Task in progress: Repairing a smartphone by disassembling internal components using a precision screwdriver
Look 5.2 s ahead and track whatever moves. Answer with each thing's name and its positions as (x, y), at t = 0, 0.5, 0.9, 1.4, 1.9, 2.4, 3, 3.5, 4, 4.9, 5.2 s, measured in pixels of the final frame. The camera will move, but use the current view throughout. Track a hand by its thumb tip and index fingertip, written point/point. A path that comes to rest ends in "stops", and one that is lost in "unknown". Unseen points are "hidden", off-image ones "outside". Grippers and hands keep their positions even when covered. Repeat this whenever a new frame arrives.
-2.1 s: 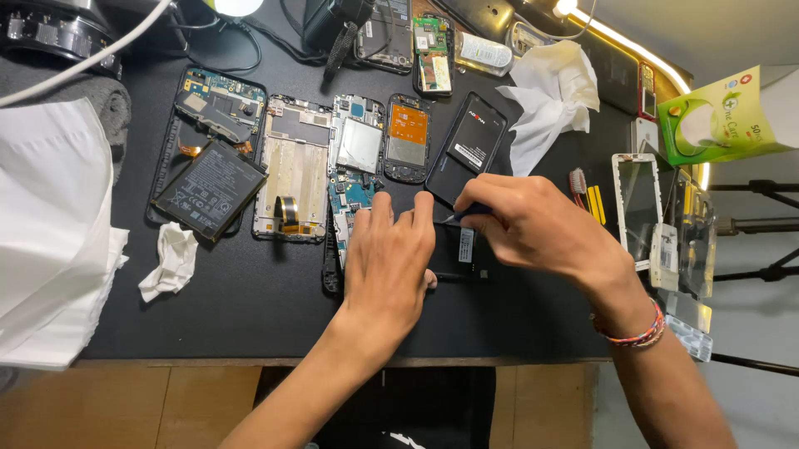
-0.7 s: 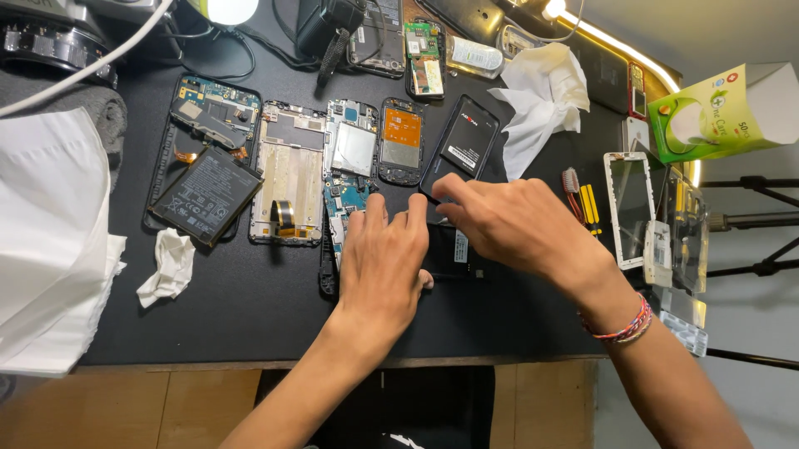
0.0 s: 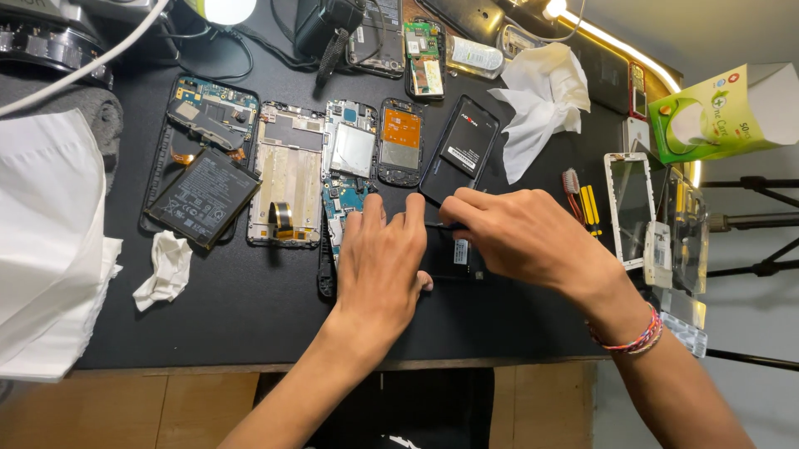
left hand: (424, 284)/(415, 218) (425, 285)/(417, 220) (424, 283)/(416, 217) (429, 288)/(421, 220) (437, 303)/(421, 251) (431, 289)/(417, 253) (435, 297)/(421, 250) (435, 291)/(422, 251) (435, 292)/(419, 252) (432, 286)/(415, 252) (431, 285)/(416, 253)
right hand: (456, 228)/(460, 217) (451, 224)/(466, 214) (447, 211)/(489, 211) (445, 228)/(449, 204) (446, 207)/(488, 216) (438, 236)/(466, 212) (444, 229)/(445, 215) (438, 238)/(433, 185) (428, 227)/(437, 187) (468, 238)/(414, 189) (448, 233)/(421, 186)

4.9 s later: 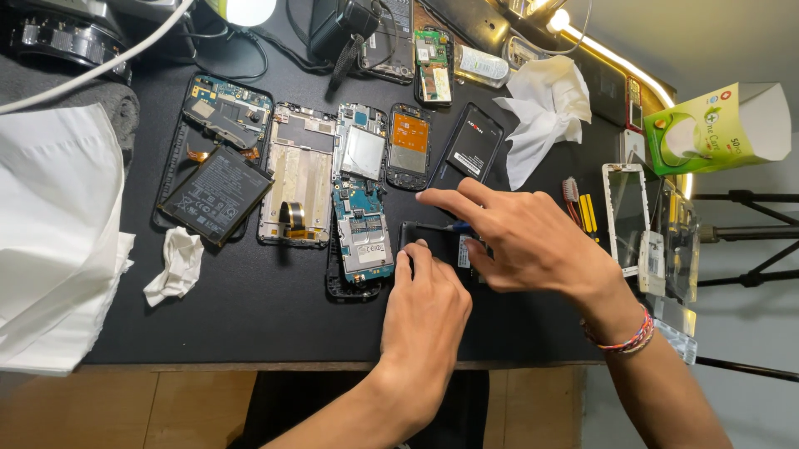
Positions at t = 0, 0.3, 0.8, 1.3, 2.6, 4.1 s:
blue precision screwdriver: (462, 227) (465, 224) (480, 226) (510, 223) (491, 220) (524, 198)
black smartphone with white label: (446, 254) (447, 254) (447, 253) (453, 254) (448, 250) (473, 256)
left hand: (438, 289)/(422, 255) (438, 287)/(423, 256) (441, 288)/(426, 252) (424, 292)/(436, 265) (441, 287)/(429, 249) (493, 198)/(483, 194)
right hand: (477, 242)/(425, 193) (457, 237)/(432, 190) (468, 228)/(454, 201) (505, 211)/(501, 197) (476, 219)/(486, 214) (530, 188)/(527, 188)

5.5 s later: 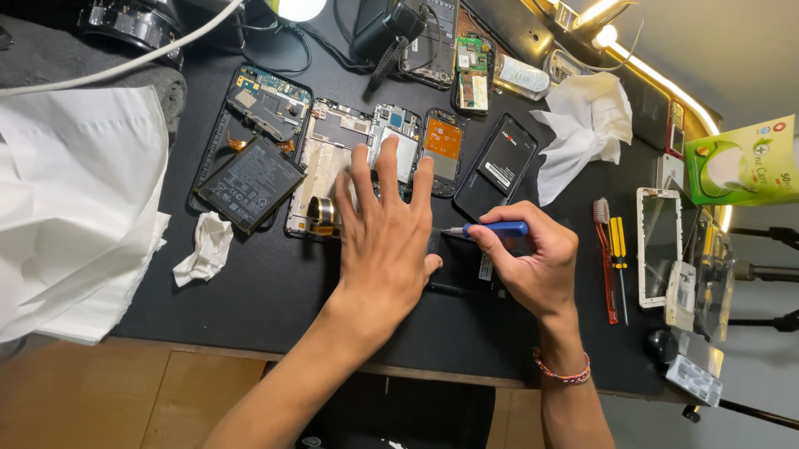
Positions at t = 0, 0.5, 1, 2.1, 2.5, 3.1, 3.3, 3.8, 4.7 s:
blue precision screwdriver: (487, 229) (474, 216) (472, 225) (452, 232) (454, 230) (457, 229) (450, 230) (452, 233) (463, 232)
left hand: (429, 264)/(422, 161) (431, 263)/(417, 163) (437, 264)/(416, 165) (433, 260)/(413, 180) (434, 263)/(412, 176) (434, 261)/(413, 181) (431, 262)/(415, 179) (429, 254)/(416, 179) (434, 262)/(415, 161)
right hand: (472, 223)/(483, 220) (443, 222)/(465, 219) (458, 239)/(461, 228) (455, 246)/(457, 224) (450, 240)/(476, 232) (447, 232)/(477, 239) (475, 240)/(449, 228) (457, 260)/(459, 224) (453, 233)/(486, 239)

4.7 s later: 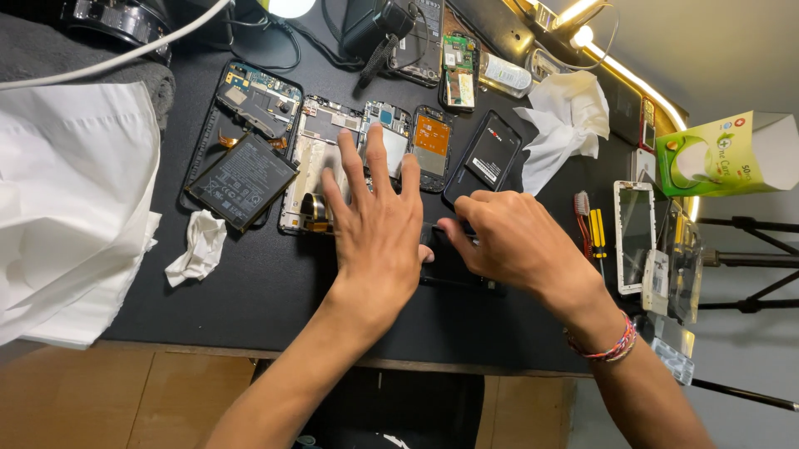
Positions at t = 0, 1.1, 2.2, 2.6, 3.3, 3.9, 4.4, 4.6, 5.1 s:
blue precision screwdriver: (454, 224) (455, 222) (458, 227) (452, 226) (463, 229) (476, 229) (509, 233) (516, 238) (546, 228)
left hand: (426, 254)/(406, 156) (421, 262)/(417, 202) (420, 272)/(412, 188) (418, 272)/(412, 188) (418, 272)/(413, 187) (423, 274)/(414, 190) (441, 249)/(446, 207) (461, 237)/(461, 225) (494, 233)/(496, 234)
right hand: (444, 226)/(476, 230) (453, 221)/(469, 207) (451, 239)/(457, 219) (444, 237)/(445, 212) (464, 241)/(441, 196) (463, 225)/(451, 192) (505, 233)/(509, 210) (517, 234)/(521, 215) (549, 231)/(548, 222)

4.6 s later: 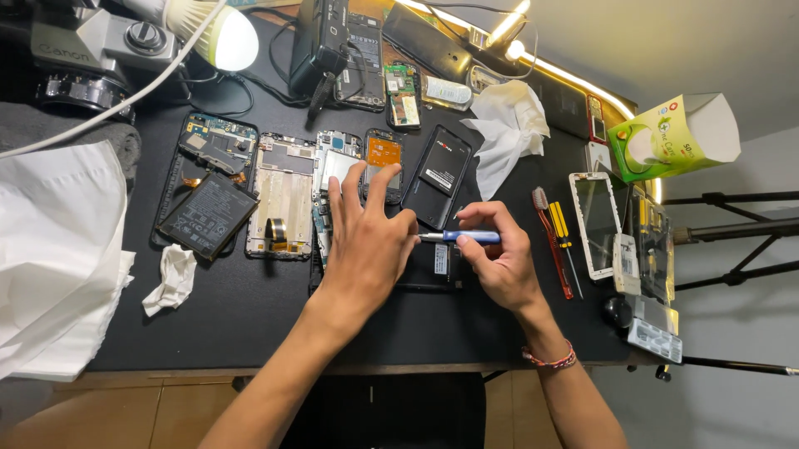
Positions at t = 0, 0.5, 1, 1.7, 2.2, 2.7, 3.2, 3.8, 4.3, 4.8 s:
blue precision screwdriver: (462, 237) (496, 226) (499, 232) (484, 245) (472, 258) (495, 238) (486, 234) (470, 215) (468, 224) (460, 231)
black smartphone with white label: (421, 262) (421, 262) (416, 264) (421, 277) (421, 288) (404, 293) stops
left hand: (409, 243)/(406, 231) (442, 236)/(443, 235) (422, 231)/(426, 221) (395, 294)/(407, 235) (409, 264)/(405, 243) (406, 248)/(419, 238) (408, 245)/(418, 235) (406, 244)/(416, 234) (410, 244)/(418, 231) (427, 249)/(427, 234)
right hand: (462, 233)/(464, 216) (499, 228)/(498, 220) (500, 231)/(499, 222) (482, 246)/(483, 238) (478, 260)/(472, 253) (500, 234)/(493, 231) (482, 229)/(483, 228) (456, 218)/(462, 217) (465, 231)/(467, 225) (469, 231)/(468, 235)

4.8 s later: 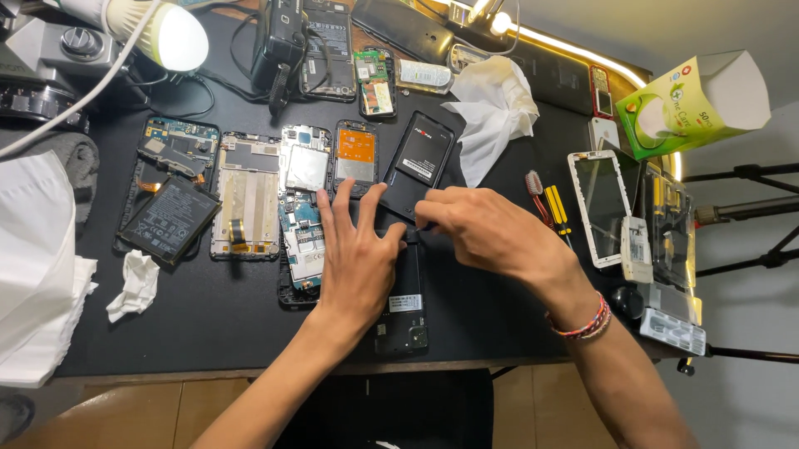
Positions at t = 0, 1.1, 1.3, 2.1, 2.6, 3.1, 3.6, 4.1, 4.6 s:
blue precision screwdriver: (427, 226) (424, 226) (421, 222) (427, 217) (427, 220) (427, 226) (440, 236) (451, 245) (453, 238)
right hand: (438, 225)/(435, 229) (419, 239)/(419, 223) (420, 222)/(422, 212) (424, 216)/(419, 198) (428, 228)/(421, 214) (426, 244)/(414, 216) (424, 244)/(408, 197) (442, 256)/(443, 230) (439, 240)/(441, 233)

